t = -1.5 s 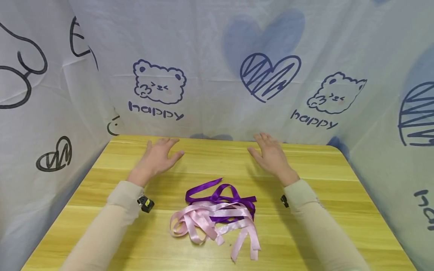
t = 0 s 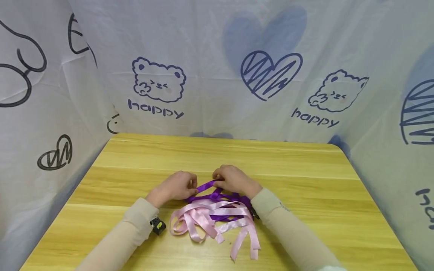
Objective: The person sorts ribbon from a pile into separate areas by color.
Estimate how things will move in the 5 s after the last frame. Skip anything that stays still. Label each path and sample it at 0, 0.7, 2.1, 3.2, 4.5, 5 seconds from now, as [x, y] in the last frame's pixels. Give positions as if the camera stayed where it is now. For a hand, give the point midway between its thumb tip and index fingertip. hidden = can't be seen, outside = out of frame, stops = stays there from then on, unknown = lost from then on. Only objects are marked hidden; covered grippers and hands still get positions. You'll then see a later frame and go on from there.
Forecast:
short purple ribbon: [198, 191] [194, 190] [212, 157] [220, 146] stops
left hand: [195, 188] [187, 191] [171, 156] [170, 144] [183, 150] [210, 174]
right hand: [212, 179] [218, 173] [251, 157] [265, 148] [251, 153] [227, 174]

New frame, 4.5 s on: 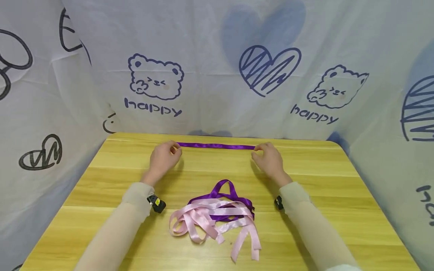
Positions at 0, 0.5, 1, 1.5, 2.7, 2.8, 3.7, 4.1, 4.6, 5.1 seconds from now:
medium purple ribbon: [224, 181] [224, 181] [219, 183] [221, 185] [220, 171] [220, 170] [220, 157] [216, 158] [217, 155] [218, 153]
left hand: [181, 148] [209, 172] [215, 185] [216, 188] [209, 171] [208, 171] [191, 163] [181, 161] [172, 158] [166, 152]
right hand: [250, 151] [227, 172] [219, 181] [221, 181] [226, 168] [227, 167] [244, 156] [250, 154] [260, 153] [267, 152]

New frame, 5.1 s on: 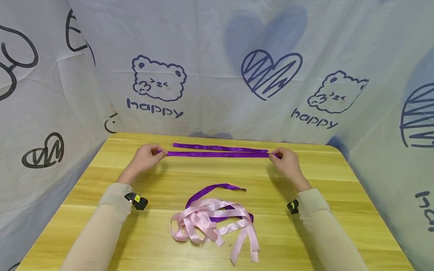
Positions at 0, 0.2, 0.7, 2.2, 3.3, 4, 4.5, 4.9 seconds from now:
long purple ribbon: [189, 202] [189, 202] [189, 202] [189, 202] [189, 202] [206, 197] [206, 196] [208, 189]
left hand: [167, 153] [166, 150] [166, 150] [165, 144] [196, 180] [202, 198] [202, 196] [204, 190]
right hand: [267, 155] [268, 155] [267, 156] [271, 149] [228, 174] [224, 191] [223, 191] [219, 190]

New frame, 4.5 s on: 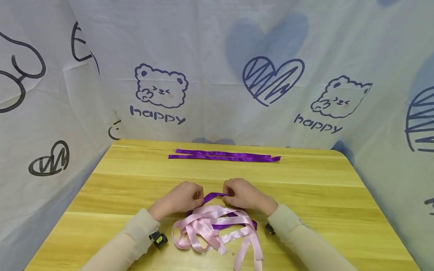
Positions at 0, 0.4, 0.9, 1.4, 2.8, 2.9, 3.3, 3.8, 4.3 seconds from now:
long purple ribbon: [206, 199] [208, 191] [209, 187] [203, 181] [193, 181] [193, 180] [194, 173] [200, 170] [209, 166]
left hand: [201, 198] [203, 192] [208, 189] [200, 182] [190, 186] [189, 185] [181, 177] [171, 171] [164, 164]
right hand: [223, 194] [218, 193] [217, 186] [224, 180] [244, 176] [246, 176] [253, 174] [258, 173] [262, 170]

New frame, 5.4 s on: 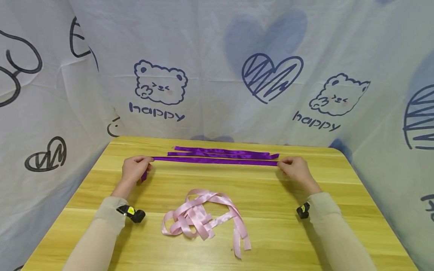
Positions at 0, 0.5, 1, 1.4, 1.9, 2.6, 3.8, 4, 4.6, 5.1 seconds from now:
left hand: [155, 158] [154, 156] [155, 156] [156, 155] [157, 155] [155, 154] [199, 191] [199, 194] [205, 192] [206, 192]
right hand: [274, 163] [278, 161] [278, 161] [279, 161] [280, 161] [276, 157] [217, 182] [211, 187] [207, 195] [214, 195]

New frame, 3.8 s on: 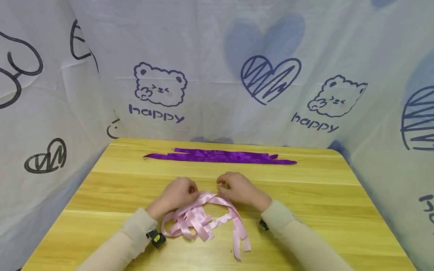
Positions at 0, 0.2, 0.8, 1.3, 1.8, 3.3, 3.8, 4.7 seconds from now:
pink ribbon: [218, 199] [213, 199] [210, 196] [210, 194] [211, 195] [216, 188] stops
left hand: [198, 192] [198, 195] [204, 193] [205, 193] [203, 193] [173, 186] [168, 184] [165, 184]
right hand: [216, 183] [210, 188] [206, 196] [213, 196] [216, 195] [249, 189] [258, 187] [267, 187]

